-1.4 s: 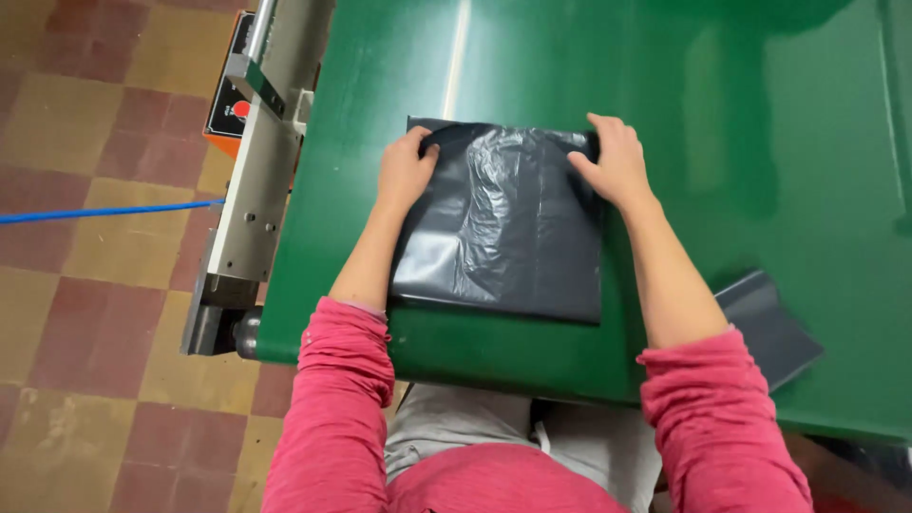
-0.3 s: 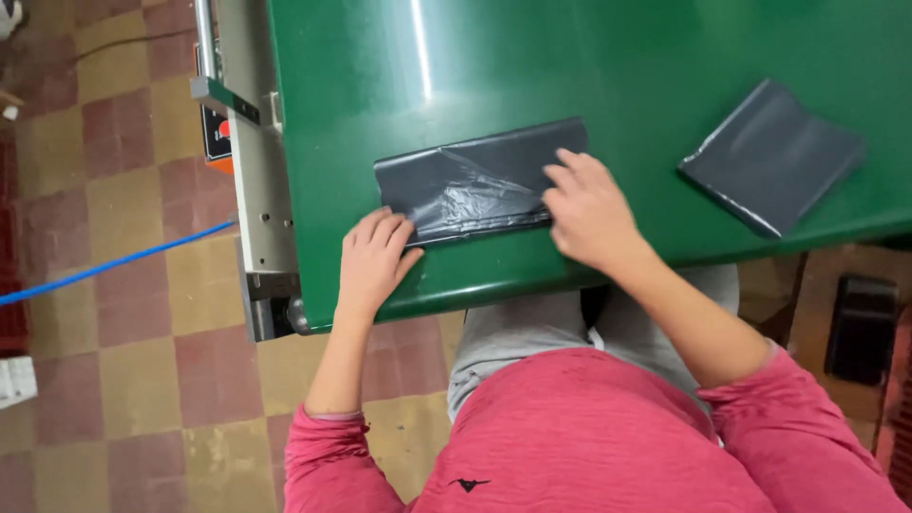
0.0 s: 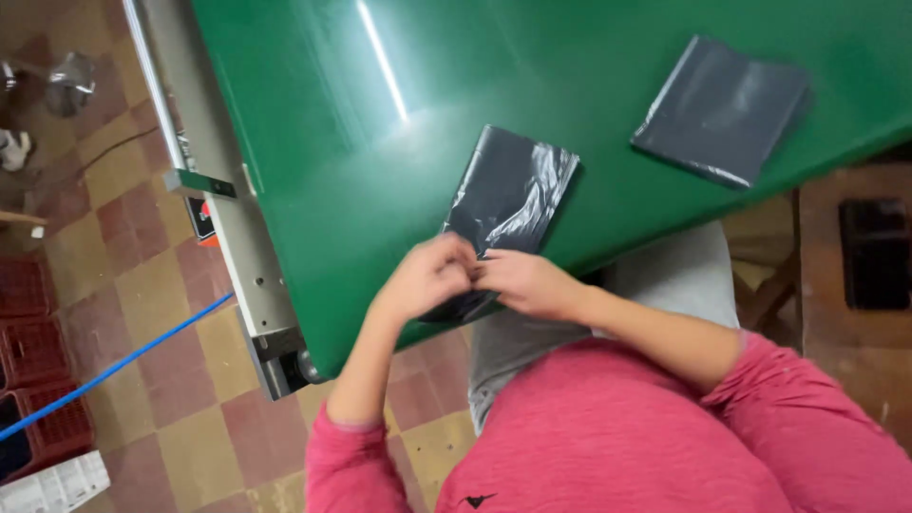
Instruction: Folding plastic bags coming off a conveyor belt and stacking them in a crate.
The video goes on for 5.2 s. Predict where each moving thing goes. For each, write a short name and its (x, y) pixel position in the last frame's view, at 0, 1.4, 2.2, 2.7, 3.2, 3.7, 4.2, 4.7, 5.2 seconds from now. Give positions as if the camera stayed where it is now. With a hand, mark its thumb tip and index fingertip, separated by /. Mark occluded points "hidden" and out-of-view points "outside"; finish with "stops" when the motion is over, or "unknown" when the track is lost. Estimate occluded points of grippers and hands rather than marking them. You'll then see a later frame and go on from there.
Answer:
black plastic bag: (502, 217) (724, 72) outside outside hidden hidden hidden hidden hidden
black plastic bag: (722, 111) hidden outside hidden hidden hidden hidden hidden hidden
black plastic bag: hidden hidden hidden hidden hidden outside outside (743, 49) (671, 65)
left hand: (464, 275)/(465, 265) (685, 50)/(661, 56) (881, 266)/(909, 241) (736, 277)/(741, 258) (697, 276)/(701, 247) (624, 237)/(623, 178) (690, 209)/(714, 147) (661, 153)/(676, 125) (574, 14)/(562, 15)
right hand: (499, 299)/(475, 285) (768, 63)/(822, 22) outside outside unknown

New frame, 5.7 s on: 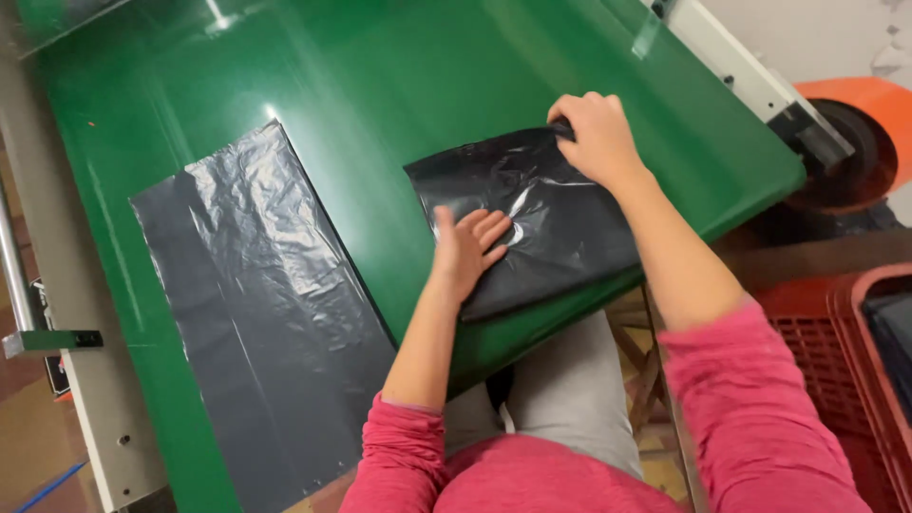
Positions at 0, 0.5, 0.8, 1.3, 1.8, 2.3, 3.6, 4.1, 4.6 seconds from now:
black plastic bag: (527, 221) (542, 239) (545, 244) (562, 239) (580, 265) stops
black plastic bag: (264, 313) (264, 313) (264, 313) (264, 313) (264, 313) (270, 382) (283, 349) (272, 399) (314, 403)
left hand: (449, 206)/(487, 207) (477, 283)/(438, 251) (493, 322)/(482, 317) (517, 215)/(504, 232) (515, 294)/(482, 270) outside (138, 390)/(209, 363) outside/(136, 496) (242, 457)/(263, 452)
right hand: (564, 144)/(560, 129) (629, 258)/(616, 249) (530, 336)/(515, 301) (600, 265)/(584, 253) (576, 317)/(619, 291) (380, 486)/(340, 467) (250, 301)/(233, 292) (338, 395)/(324, 393) (323, 484)/(297, 477)

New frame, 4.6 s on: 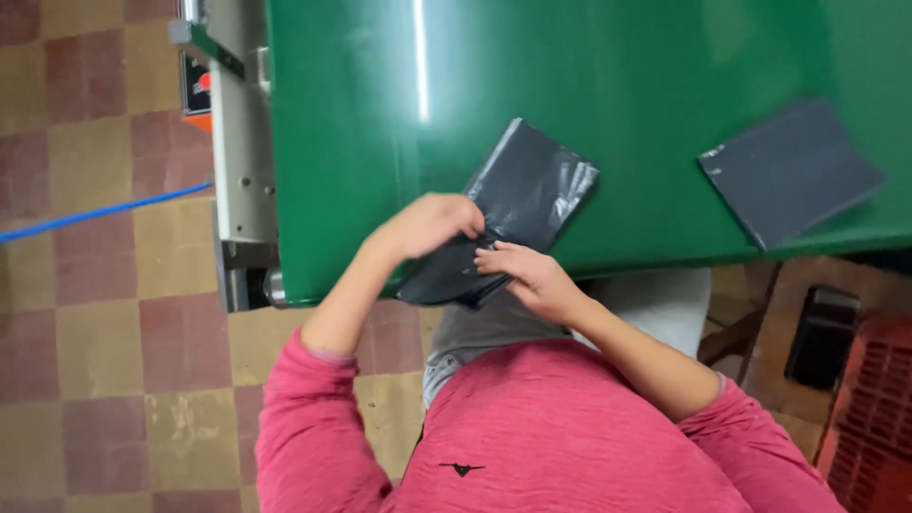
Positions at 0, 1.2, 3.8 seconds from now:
black plastic bag: (510, 214) (816, 121) hidden
left hand: (469, 222)/(473, 231) (822, 67)/(803, 55) (705, 237)/(720, 206)
right hand: (507, 283)/(489, 267) (900, 127)/outside outside

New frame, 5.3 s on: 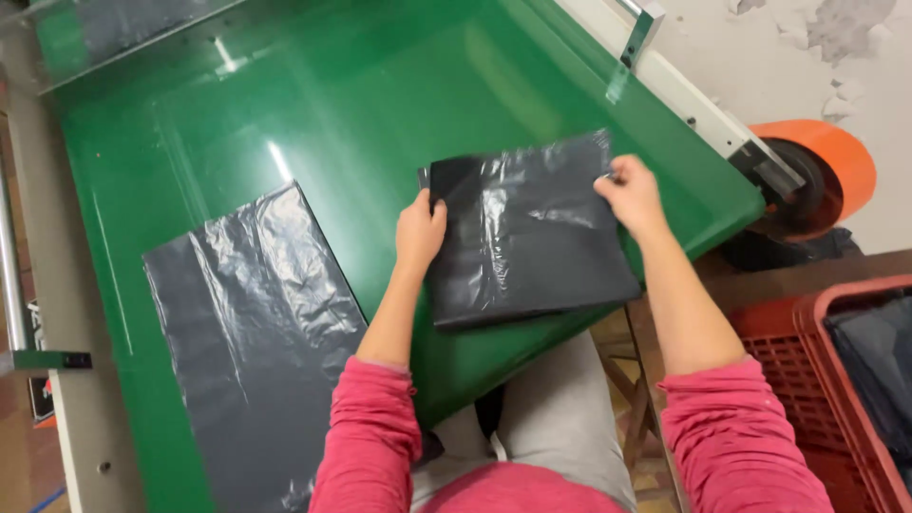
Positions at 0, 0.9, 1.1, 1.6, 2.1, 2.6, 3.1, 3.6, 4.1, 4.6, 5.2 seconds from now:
black plastic bag: (527, 231) (511, 227) (529, 251) (543, 277) (550, 270) (562, 255) (541, 309) stops
black plastic bag: (256, 349) (256, 349) (256, 349) (256, 349) (256, 349) (256, 349) (256, 349) (319, 405) (204, 437) (284, 322) (284, 324)
left hand: (442, 204)/(435, 199) (460, 220)/(489, 225) (414, 236)/(470, 235) (483, 339)/(477, 310) (523, 238)/(520, 271) (539, 244)/(517, 241) outside outside outside (174, 353)/(155, 341) (140, 326)/(216, 316)
right hand: (600, 180)/(611, 168) (546, 175)/(542, 162) (603, 238)/(599, 230) (543, 331)/(528, 303) (549, 342)/(531, 327) (549, 275)/(555, 252) (516, 402)/(524, 393) (425, 499)/(426, 490) (353, 433)/(350, 418) (304, 263)/(298, 232) (296, 279)/(289, 271)

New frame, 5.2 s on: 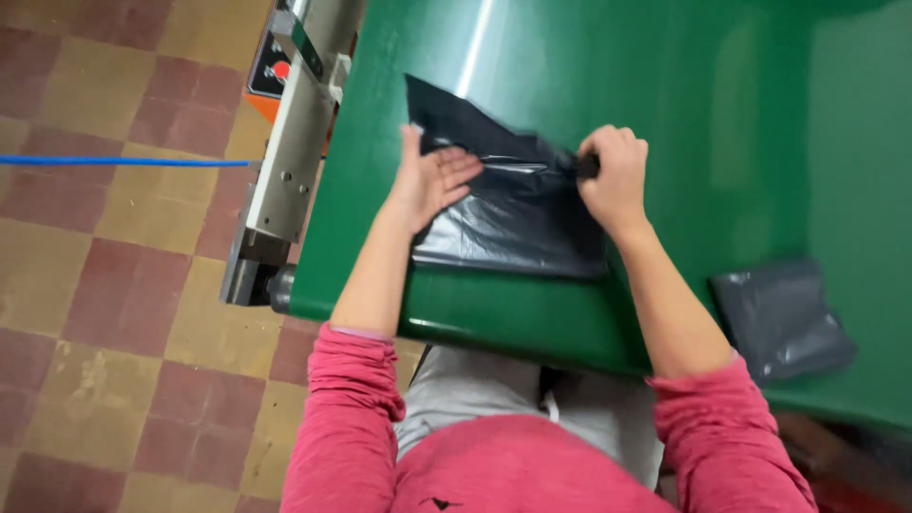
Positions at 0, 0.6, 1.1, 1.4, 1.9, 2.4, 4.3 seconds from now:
black plastic bag: (781, 319) (781, 319) (781, 319) (781, 319) (889, 267) hidden hidden
black plastic bag: (506, 192) (510, 284) (547, 283) (593, 279) outside (877, 345) hidden
left hand: (413, 126)/(465, 151) (419, 309)/(419, 284) (464, 222)/(472, 259) (536, 233)/(512, 219) (850, 279)/(838, 262) (803, 276)/(796, 239) (732, 437)/(777, 422)
right hand: (585, 166)/(589, 155) (500, 307)/(488, 273) (530, 323)/(525, 322) (583, 290)/(572, 264) outside (850, 338)/outside outside

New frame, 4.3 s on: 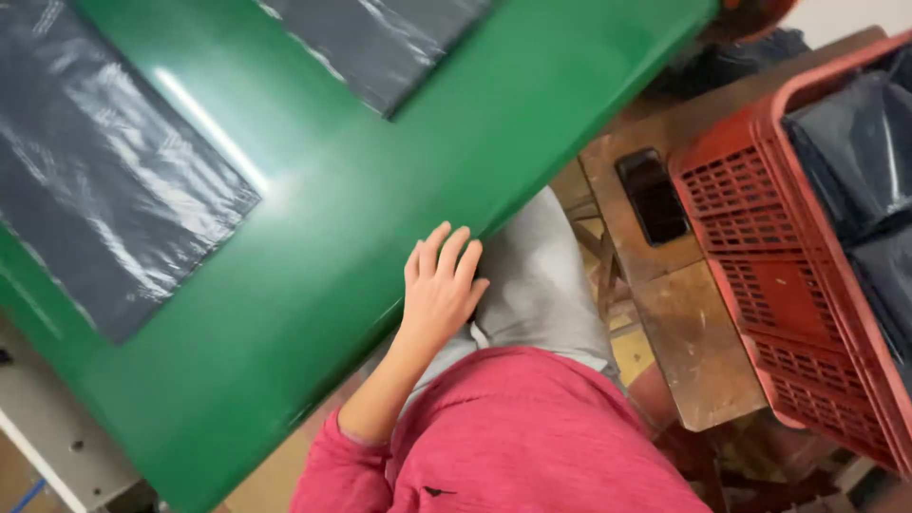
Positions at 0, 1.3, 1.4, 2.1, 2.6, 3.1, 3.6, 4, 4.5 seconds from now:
black plastic bag: (382, 40) (393, 106) (393, 108) (387, 119) (410, 140) (419, 150) (417, 194) stops
black plastic bag: (107, 171) (107, 171) (107, 171) (107, 171) (107, 171) (107, 171) (107, 171) (151, 384) (124, 406)
left hand: (482, 284)/(478, 247) (309, 105)/(293, 109) (305, 105)/(290, 108) (264, 128)/(330, 127) (376, 231)/(367, 228) (367, 147)/(373, 171) (343, 192)/(314, 194) (231, 475)/(163, 461) outside/(218, 493)
right hand: (867, 359)/(882, 338) (439, 36)/outside (413, 32)/outside (457, 120)/(444, 107) (410, 223)/(383, 190) (457, 161)/(442, 155) (456, 191)/(472, 163) (333, 358)/(298, 363) (348, 406)/(311, 416)

